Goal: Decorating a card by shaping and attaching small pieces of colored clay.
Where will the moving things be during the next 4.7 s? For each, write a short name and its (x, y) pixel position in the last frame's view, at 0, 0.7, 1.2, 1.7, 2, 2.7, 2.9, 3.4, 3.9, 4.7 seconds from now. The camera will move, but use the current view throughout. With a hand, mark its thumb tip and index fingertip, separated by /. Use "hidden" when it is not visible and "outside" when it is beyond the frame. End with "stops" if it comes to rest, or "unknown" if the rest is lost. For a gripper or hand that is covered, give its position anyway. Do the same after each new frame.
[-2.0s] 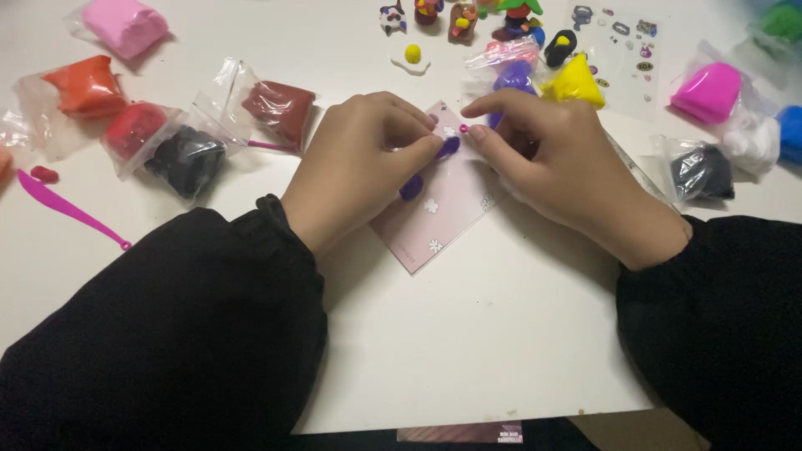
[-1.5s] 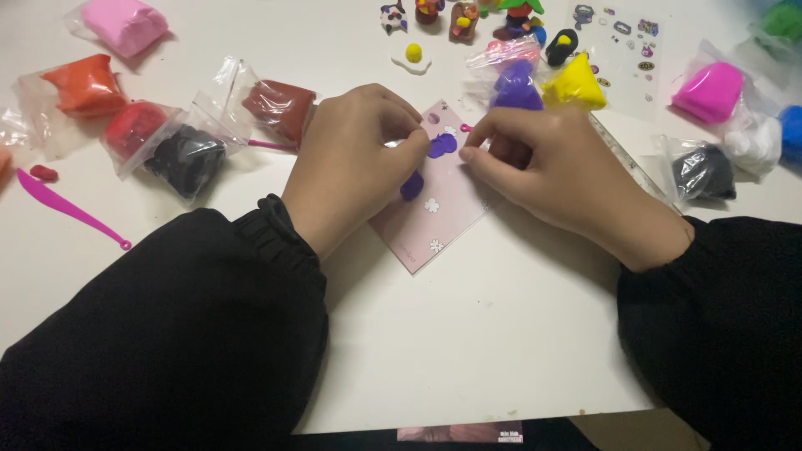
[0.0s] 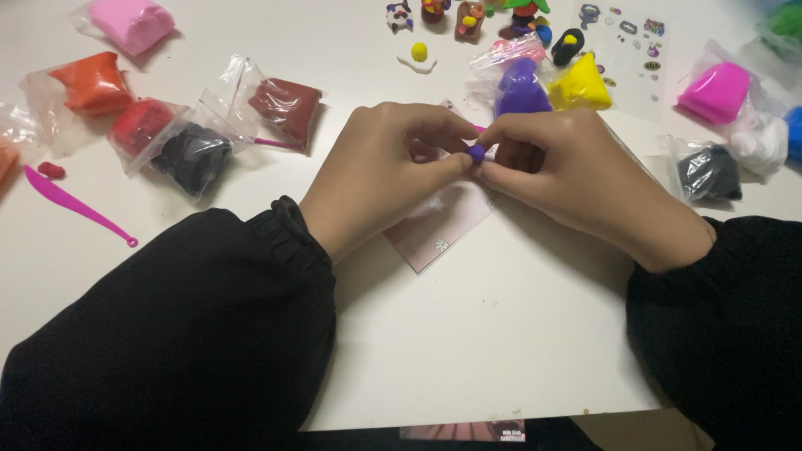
two-lobed purple clay piece: (476, 153) (491, 142) (485, 133) (478, 138) (477, 140) (475, 141) (475, 142) (473, 139) (475, 129) (478, 129)
left hand: (466, 162)/(485, 145) (479, 125)/(498, 123) (469, 142)/(447, 157) (464, 148)/(452, 170) (463, 149)/(452, 171) (465, 148)/(453, 172) (463, 150)/(453, 175) (458, 146)/(447, 166) (469, 151)/(455, 166) (464, 143)/(455, 158)
right hand: (479, 170)/(477, 161) (506, 126)/(478, 92) (487, 137)/(487, 91) (480, 147)/(479, 99) (479, 147)/(476, 103) (479, 148)/(473, 105) (479, 149)/(474, 104) (474, 154)/(473, 109) (478, 146)/(479, 100) (480, 145)/(482, 102)

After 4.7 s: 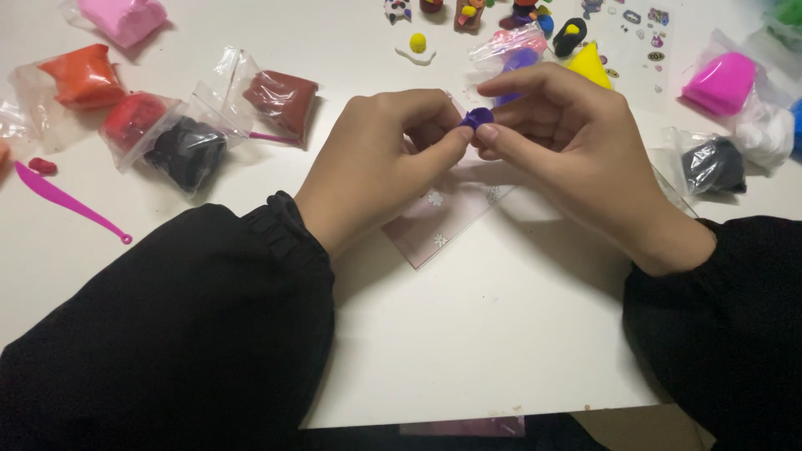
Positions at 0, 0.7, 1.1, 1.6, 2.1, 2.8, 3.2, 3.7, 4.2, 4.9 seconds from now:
two-lobed purple clay piece: (477, 120) (466, 145) (472, 162) stops
purple clay lump: hidden (416, 171) (419, 173) (466, 127) (440, 117) (406, 106) (427, 113) (446, 123) (466, 133) (428, 102)
small purple clay bit: hidden hidden hidden hidden (490, 130) (525, 98) (497, 107) (484, 109) (476, 108) (512, 98)
left hand: (464, 136)/(455, 151) (438, 178)/(429, 128) (425, 189)/(421, 154) (460, 132)/(449, 106) (486, 139)/(465, 101) (433, 103)/(416, 118) (469, 106)/(473, 122) (480, 116)/(497, 109) (469, 116)/(486, 114) (452, 107)/(457, 89)
right hand: (480, 137)/(482, 93) (478, 156)/(473, 131) (496, 133)/(475, 110) (480, 140)/(471, 96) (480, 130)/(487, 133) (519, 96)/(527, 103) (503, 113)/(500, 110) (501, 113)/(479, 113) (483, 128)/(475, 106) (508, 103)/(501, 101)

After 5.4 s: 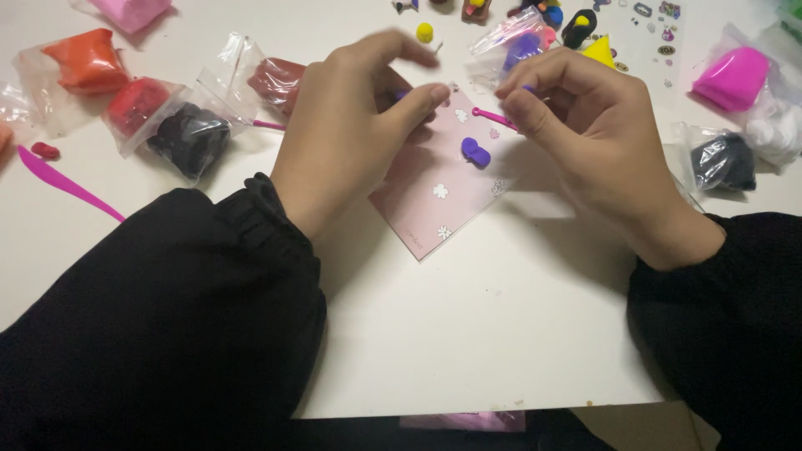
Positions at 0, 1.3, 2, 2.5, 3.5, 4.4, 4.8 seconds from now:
small purple clay bit: (528, 91) (521, 83) (516, 87) (506, 97) (516, 85) (515, 99) (499, 124)
left hand: (445, 87)/(438, 75) (430, 100)/(426, 93) (484, 118)/(512, 78) (479, 122)/(512, 89) (481, 114)/(507, 66) (487, 112)/(512, 86) (494, 121)/(511, 93)
right hand: (509, 97)/(509, 100) (519, 87)/(490, 87) (514, 92)/(488, 89) (506, 103)/(501, 113) (526, 83)/(518, 88) (508, 99)/(502, 102) (498, 124)/(498, 131)

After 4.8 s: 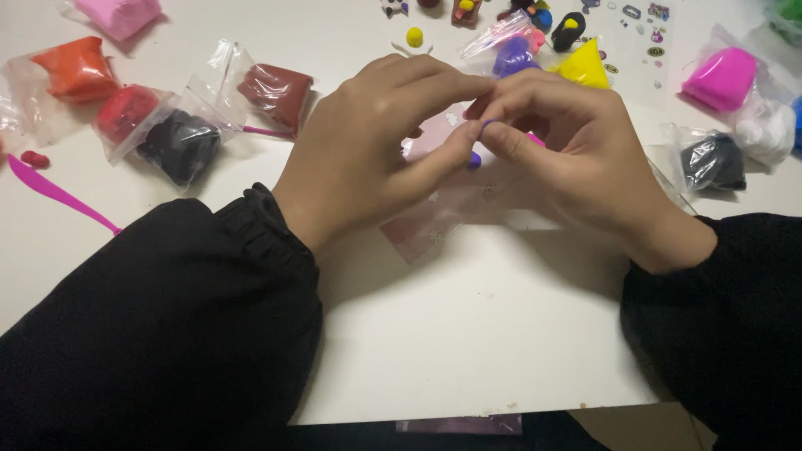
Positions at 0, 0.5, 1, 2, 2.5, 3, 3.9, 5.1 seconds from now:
left hand: (479, 124)/(496, 96) (498, 136)/(461, 117) (485, 124)/(446, 134) (479, 116)/(452, 133) (470, 120)/(461, 121) (468, 123)/(471, 122) (476, 112)/(476, 135) (483, 121)/(459, 146)
right hand: (485, 127)/(485, 134) (484, 126)/(481, 134) (486, 120)/(473, 131) (486, 125)/(473, 124) (480, 136)/(492, 133) (488, 120)/(486, 137) (485, 126)/(494, 123) (494, 117)/(481, 104)

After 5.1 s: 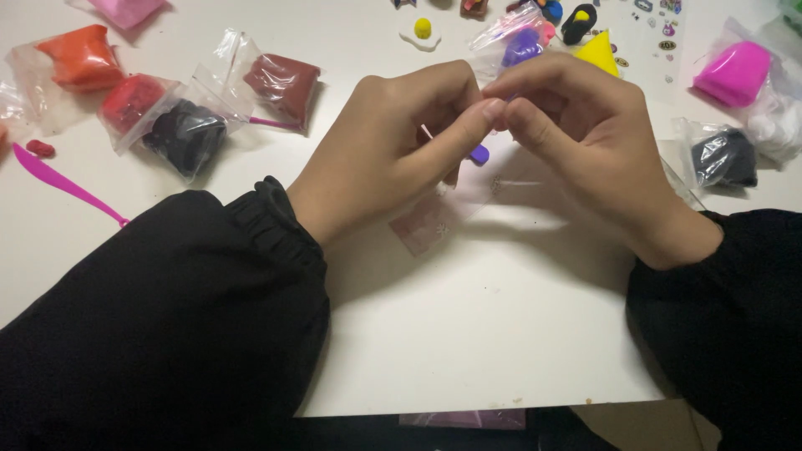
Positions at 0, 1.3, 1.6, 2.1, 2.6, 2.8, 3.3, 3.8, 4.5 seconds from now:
small purple clay bit: hidden (507, 100) (510, 97) (516, 93) (522, 89) (525, 88) (505, 110) (505, 113) (510, 100)
left hand: (496, 111)/(470, 137) (509, 133)/(536, 97) (508, 148)/(535, 130) (479, 76)/(550, 89) (477, 77)/(543, 93) (494, 90)/(542, 59) (504, 122)/(487, 122) (500, 122)/(501, 129) (488, 100)/(476, 112)
right hand: (505, 107)/(492, 95) (506, 103)/(505, 84) (492, 121)/(493, 105) (513, 83)/(517, 74) (528, 74)/(541, 81) (545, 85)/(547, 92) (512, 102)/(513, 97) (514, 111)/(517, 100) (506, 103)/(506, 93)

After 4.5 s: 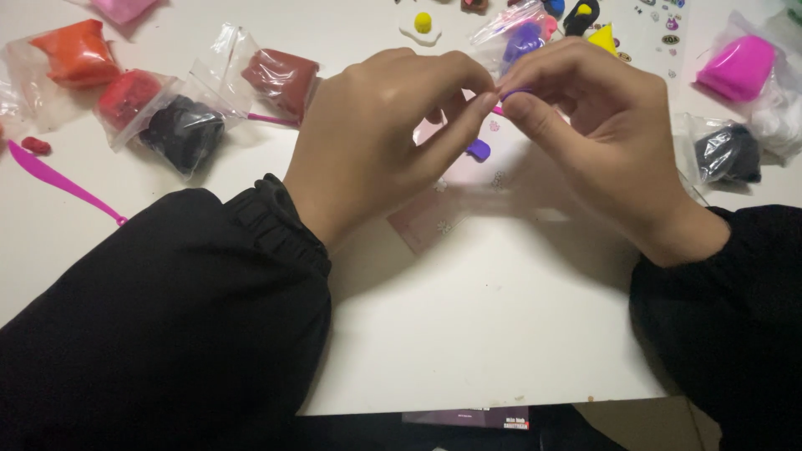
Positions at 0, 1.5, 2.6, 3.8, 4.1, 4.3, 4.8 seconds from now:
small purple clay bit: (511, 95) (512, 103) (514, 108) (507, 127) hidden hidden hidden
left hand: (489, 95)/(477, 107) (504, 96)/(517, 87) (482, 77)/(499, 59) (515, 127)/(532, 104) (512, 112)/(516, 106) (510, 101)/(509, 107) (500, 123)/(520, 80)
right hand: (507, 99)/(508, 88) (517, 103)/(501, 106) (515, 105)/(538, 83) (508, 126)/(507, 120) (502, 126)/(487, 130) (503, 120)/(489, 121) (504, 111)/(485, 105)

